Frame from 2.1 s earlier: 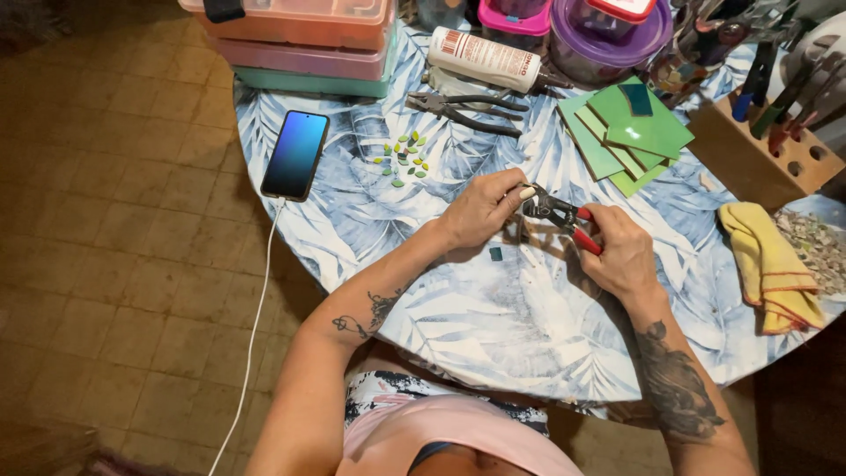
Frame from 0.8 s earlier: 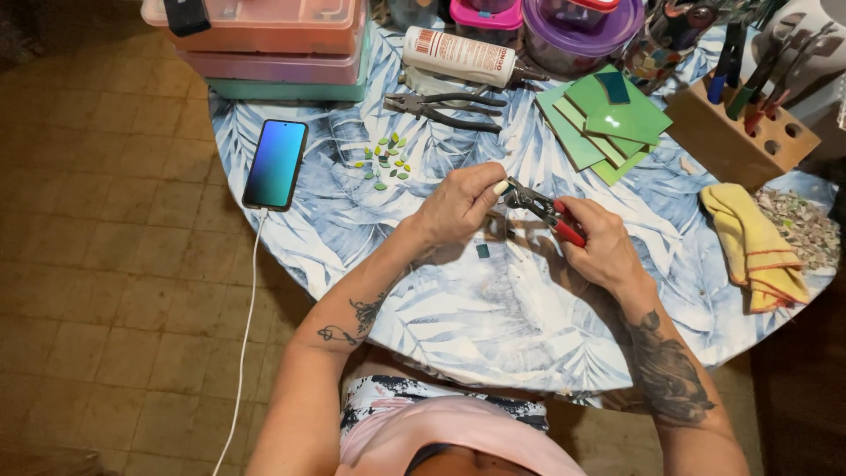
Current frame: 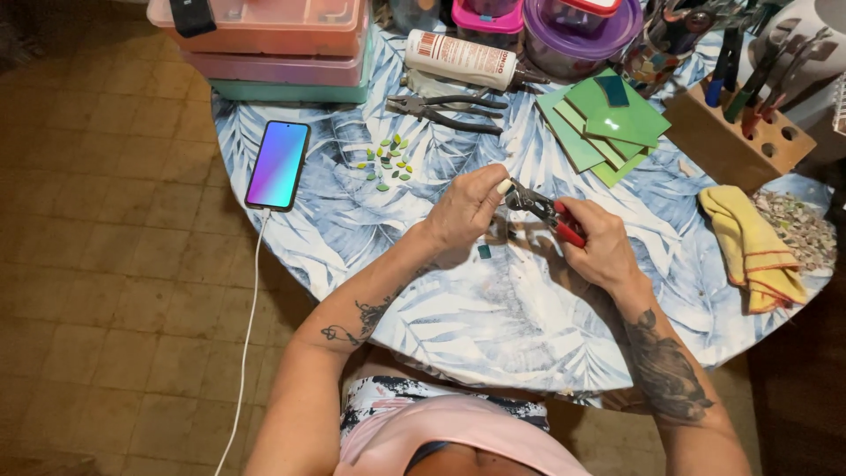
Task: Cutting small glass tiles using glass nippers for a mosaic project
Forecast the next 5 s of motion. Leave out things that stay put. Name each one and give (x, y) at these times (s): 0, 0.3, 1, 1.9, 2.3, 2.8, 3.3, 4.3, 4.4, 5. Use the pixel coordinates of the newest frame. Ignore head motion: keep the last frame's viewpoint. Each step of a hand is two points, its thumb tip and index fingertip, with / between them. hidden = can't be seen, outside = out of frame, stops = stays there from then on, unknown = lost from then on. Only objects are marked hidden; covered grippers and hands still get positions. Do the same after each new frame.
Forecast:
red-handled glass nippers: (545, 212) (545, 212) (546, 213) (544, 218) (544, 214) (588, 200) (568, 206) (543, 207) (545, 206) (547, 212)
small dark green glass piece: (510, 186) (510, 187) (509, 186) (510, 196) (507, 189) (551, 209) (544, 221) (507, 175) (508, 178) (509, 187)
left hand: (503, 182)/(503, 195) (504, 184)/(503, 196) (503, 184)/(502, 195) (504, 194)/(511, 201) (500, 182)/(505, 196) (546, 210)/(557, 225) (548, 208)/(544, 221) (503, 169)/(501, 184) (505, 171)/(503, 185) (499, 176)/(500, 192)
right hand: (562, 234)/(556, 205) (560, 236)/(554, 200) (562, 237)/(555, 204) (562, 243)/(554, 208) (562, 239)/(554, 206) (540, 220)/(573, 191) (546, 232)/(561, 202) (559, 238)/(554, 201) (560, 237)/(555, 202) (561, 241)/(555, 209)

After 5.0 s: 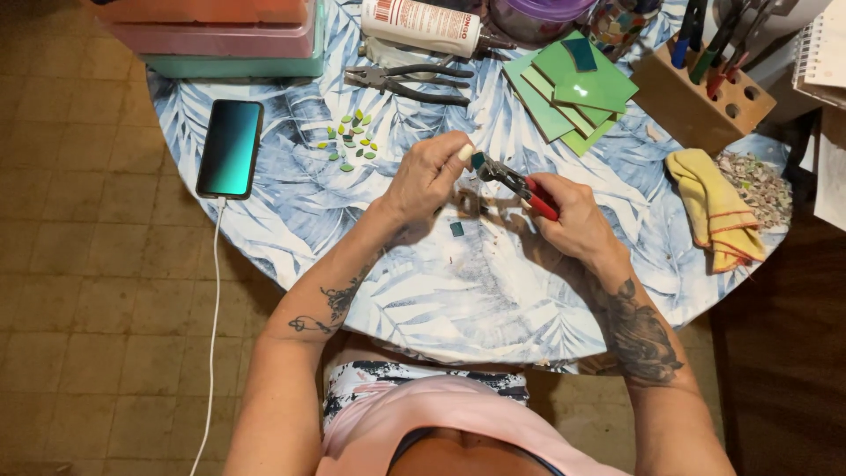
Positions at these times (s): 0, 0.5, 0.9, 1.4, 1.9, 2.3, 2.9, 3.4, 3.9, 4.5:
left hand: (466, 149)/(468, 167) (471, 153)/(471, 166) (472, 156)/(470, 171) (469, 154)/(464, 171) (472, 153)/(469, 166) (469, 150)/(471, 166) (453, 135)/(457, 155) (474, 158)/(467, 173) (474, 160)/(469, 176) (471, 154)/(465, 173)

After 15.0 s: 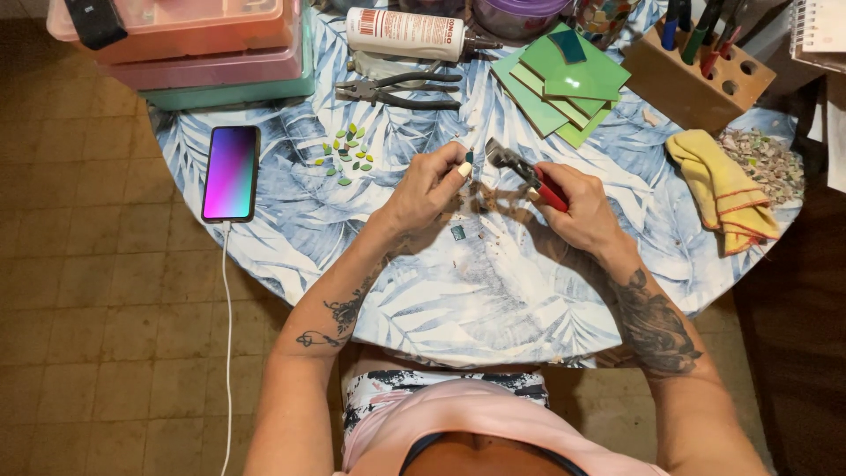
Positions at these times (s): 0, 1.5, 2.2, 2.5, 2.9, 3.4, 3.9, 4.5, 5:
red-handled glass nippers: (526, 172) (545, 173) (540, 176) (560, 156) (555, 152) (557, 150) (551, 151) (527, 164) (540, 152)
small dark green glass piece: (469, 157) (484, 173) (495, 175) (498, 176) (491, 170) (500, 177) (489, 174) hidden hidden
left hand: (464, 170)/(466, 176) (480, 184)/(481, 189) (493, 182)/(495, 203) (488, 176)/(495, 176) (479, 169)/(488, 172) (482, 181)/(492, 170) (484, 174)/(484, 157) (501, 209)/(486, 180) (504, 192)/(501, 194)
right hand: (539, 203)/(534, 170) (522, 213)/(512, 188) (519, 217)/(506, 191) (525, 198)/(519, 173) (522, 199)/(517, 175) (524, 196)/(524, 172) (522, 195)/(521, 173) (502, 203)/(510, 179) (516, 186)/(519, 173)

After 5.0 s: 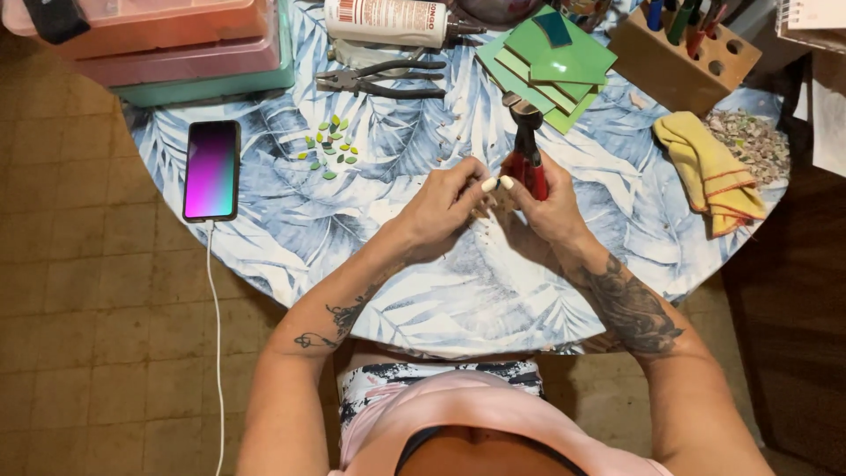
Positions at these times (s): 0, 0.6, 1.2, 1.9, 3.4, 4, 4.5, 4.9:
red-handled glass nippers: (526, 141) (524, 141) (513, 160) (500, 176) (499, 177) (505, 179) (506, 180) (499, 173)
small dark green glass piece: hidden hidden (451, 148) (458, 156) (456, 159) (459, 162) (460, 164) (454, 156)
left hand: (490, 184)/(488, 186) (479, 173)/(478, 192) (441, 138)/(447, 158) (451, 148)/(453, 163) (448, 151)/(448, 166) (452, 157)/(453, 174) (452, 159)/(455, 176) (445, 153)/(448, 167)
right hand: (503, 177)/(506, 163) (503, 180)/(500, 165) (522, 197)/(518, 163) (519, 203)/(509, 172) (521, 208)/(507, 172) (522, 207)/(510, 176) (532, 205)/(518, 183) (521, 203)/(508, 173)

